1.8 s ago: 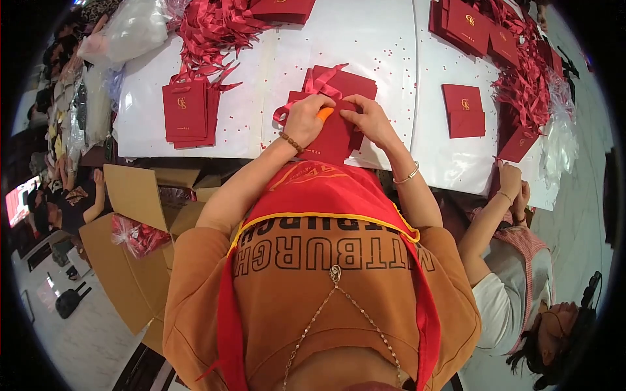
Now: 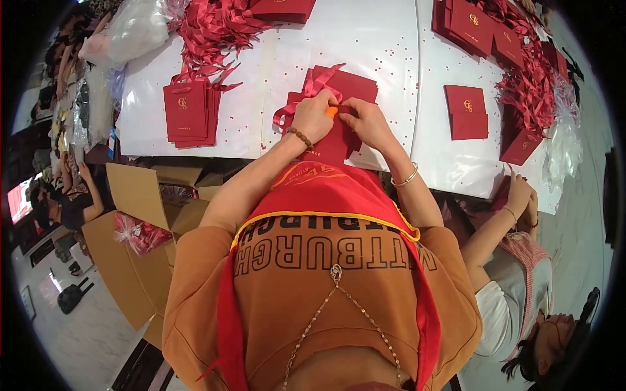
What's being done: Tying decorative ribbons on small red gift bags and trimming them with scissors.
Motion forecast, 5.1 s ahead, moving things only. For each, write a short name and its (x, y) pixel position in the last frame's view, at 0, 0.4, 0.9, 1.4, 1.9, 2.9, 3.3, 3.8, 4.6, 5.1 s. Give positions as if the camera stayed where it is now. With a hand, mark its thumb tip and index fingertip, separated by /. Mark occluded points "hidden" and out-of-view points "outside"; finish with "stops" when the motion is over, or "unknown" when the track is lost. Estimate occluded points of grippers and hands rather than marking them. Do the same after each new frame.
red gift bag with gold logo: (325, 137) (326, 137) (311, 140) (309, 135) (308, 133) (306, 134) (309, 117) (251, 104) stops
red satin ribbon: (283, 116) (286, 113) (292, 125) (295, 122) (298, 121) (315, 92) (319, 86) (260, 72) (256, 76) (254, 79)
left hand: (334, 107)/(332, 101) (337, 112)/(336, 101) (324, 105)/(320, 110) (317, 79)/(315, 84) (301, 77)/(296, 70) (315, 68)/(307, 76) (285, 69)/(277, 57) (248, 81)/(237, 68) (298, 22)/(298, 8) (247, 15)/(238, 7)
right hand: (343, 116)/(343, 107) (345, 120)/(344, 111) (336, 121)/(329, 112) (336, 119)/(333, 110) (337, 117)/(336, 108) (324, 128)/(329, 97) (331, 112)/(343, 91) (329, 88)/(334, 80) (329, 120)/(334, 93) (326, 117)/(331, 100)

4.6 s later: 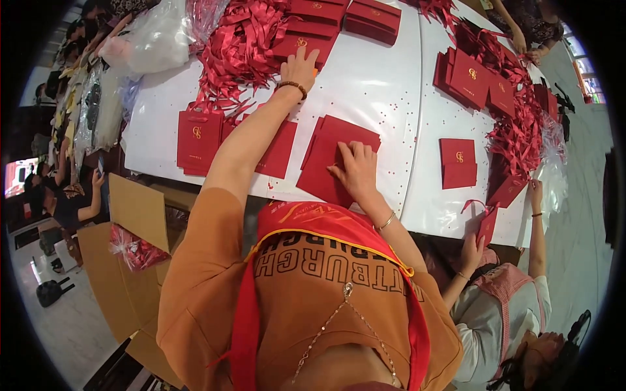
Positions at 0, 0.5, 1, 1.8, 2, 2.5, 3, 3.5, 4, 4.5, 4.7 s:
red gift bag with gold logo: (330, 171) (327, 175) (327, 172) (332, 175) (331, 176) (332, 178) (334, 179) (334, 179) (333, 180) (326, 180) (322, 181)
red satin ribbon: hidden hidden (280, 82) (294, 120) (297, 125) (297, 128) (299, 131) (299, 131) (298, 132) (309, 165) (304, 170)
left hand: (314, 68)/(316, 55) (268, 52)/(260, 43) (284, 109)/(284, 104) (321, 144)/(321, 139) (323, 152)/(324, 148) (324, 155)/(324, 151) (326, 153)/(326, 149) (326, 153)/(327, 149) (325, 153)/(326, 149) (323, 147)/(317, 145) (318, 154)/(312, 151)
right hand: (334, 168)/(342, 143) (331, 165)/(337, 149) (332, 161)/(339, 148) (336, 155)/(340, 147) (334, 157)/(337, 147) (333, 158)/(334, 147) (336, 156)/(337, 145) (336, 157)/(336, 145) (332, 159)/(331, 148) (328, 163)/(334, 155) (322, 166)/(326, 160)

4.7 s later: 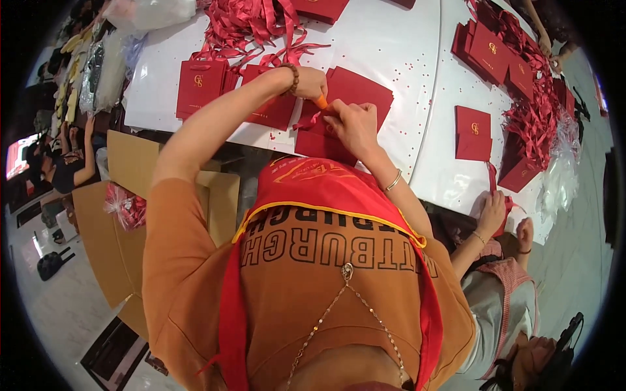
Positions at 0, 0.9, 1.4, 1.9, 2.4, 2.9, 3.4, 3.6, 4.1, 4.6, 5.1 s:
red gift bag with gold logo: (328, 134) (336, 131) (336, 132) (334, 134) (343, 140) (337, 137) (339, 136) (338, 135) (336, 135) (337, 136) (330, 138)
red satin ribbon: (309, 121) (335, 103) (316, 88) (331, 85) (314, 109) (331, 91) (327, 87) (327, 86) (327, 87) (318, 101) (325, 88)
left hand: (325, 105)/(319, 102) (321, 91)/(313, 74) (283, 30)/(289, 30) (341, 100)/(349, 87) (359, 117)/(371, 90) (341, 122)/(344, 112) (349, 114)/(348, 110) (350, 114)/(349, 110) (348, 116)/(348, 103) (348, 119)/(350, 108) (348, 115)/(339, 111)
right hand: (329, 117)/(333, 112) (347, 115)/(352, 108) (339, 112)/(344, 102) (356, 124)/(362, 109) (357, 124)/(365, 113) (357, 122)/(364, 114) (356, 119)/(360, 110) (358, 118)/(360, 109) (359, 121)/(358, 112) (360, 122)/(360, 114) (356, 125)/(355, 116)

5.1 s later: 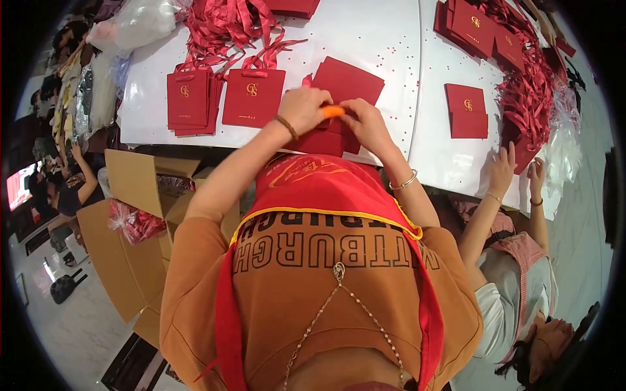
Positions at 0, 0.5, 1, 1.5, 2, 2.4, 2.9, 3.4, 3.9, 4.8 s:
red gift bag with gold logo: (319, 132) (311, 131) (310, 130) (310, 131) (301, 121) (339, 123) (328, 125) (334, 120) (336, 121) (337, 125)
red satin ribbon: (307, 83) (301, 122) (306, 122) (309, 122) (338, 103) (341, 90) (335, 93) (338, 79) (346, 73) (351, 77)
red satin ribbon: hidden hidden hidden hidden hidden hidden (275, 48) (291, 77) (284, 98) (272, 113)
left hand: (334, 106)/(325, 104) (331, 106)/(324, 109) (310, 77)/(302, 80) (333, 88)/(326, 93) (320, 78)/(328, 71) (317, 90)/(306, 70) (266, 28)/(267, 24) (285, 101)/(287, 98) (293, 48)/(287, 48) (324, 97)/(324, 93)
right hand: (343, 115)/(341, 106) (337, 119)/(336, 109) (336, 119)/(337, 111) (335, 118)/(336, 109) (344, 118)/(342, 110) (383, 93)/(383, 86) (333, 122)/(332, 115) (340, 99)/(342, 89) (351, 84)/(348, 81) (336, 105)/(338, 92)

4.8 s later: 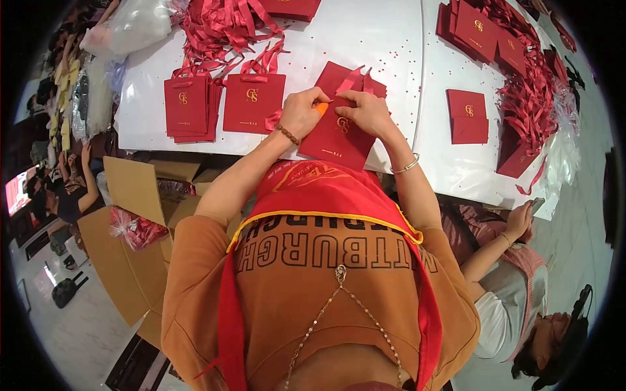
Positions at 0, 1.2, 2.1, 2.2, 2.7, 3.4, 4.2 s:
red satin ribbon: (274, 119) (276, 119) (293, 124) (294, 123) (309, 120) (308, 127) (315, 87)
left hand: (326, 103)/(326, 99) (329, 106)/(328, 103) (320, 106)/(315, 107) (323, 106)/(318, 106) (301, 104)/(294, 103) (329, 101)/(324, 98) (345, 111)/(344, 107)
right hand: (339, 111)/(340, 97) (338, 113)/(336, 100) (329, 117)/(330, 108) (328, 116)/(329, 107) (341, 106)/(347, 97) (358, 114)/(358, 103) (353, 116)/(356, 103)

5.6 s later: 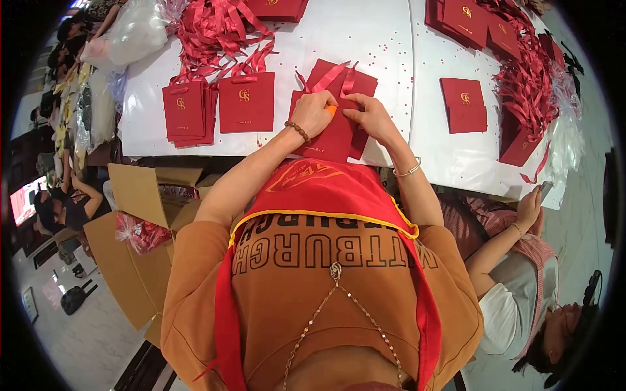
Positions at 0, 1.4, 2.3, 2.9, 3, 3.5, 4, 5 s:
red gift bag with gold logo: (326, 133) (327, 133) (312, 129) (308, 132) (308, 130) (309, 121) (298, 123) (251, 107)
red satin ribbon: (337, 77) (338, 78) (319, 81) (333, 85) (327, 83) (308, 74) (302, 79) hidden
red satin ribbon: (304, 85) (308, 85) (311, 120) (312, 120) (311, 119) (317, 95) (306, 94) (275, 72)
left hand: (333, 105)/(332, 102) (337, 108)/(339, 101) (297, 71)/(293, 73) (329, 88)/(322, 88) (327, 86)/(320, 89) (285, 46)/(289, 46) (282, 97)/(273, 84) (274, 31)/(276, 25)
right hand: (346, 112)/(344, 100) (347, 116)/(348, 107) (339, 117)/(338, 107) (333, 119)/(332, 108) (331, 117)/(329, 101) (333, 116)/(333, 92) (321, 89)/(325, 80) (342, 108)/(341, 102)

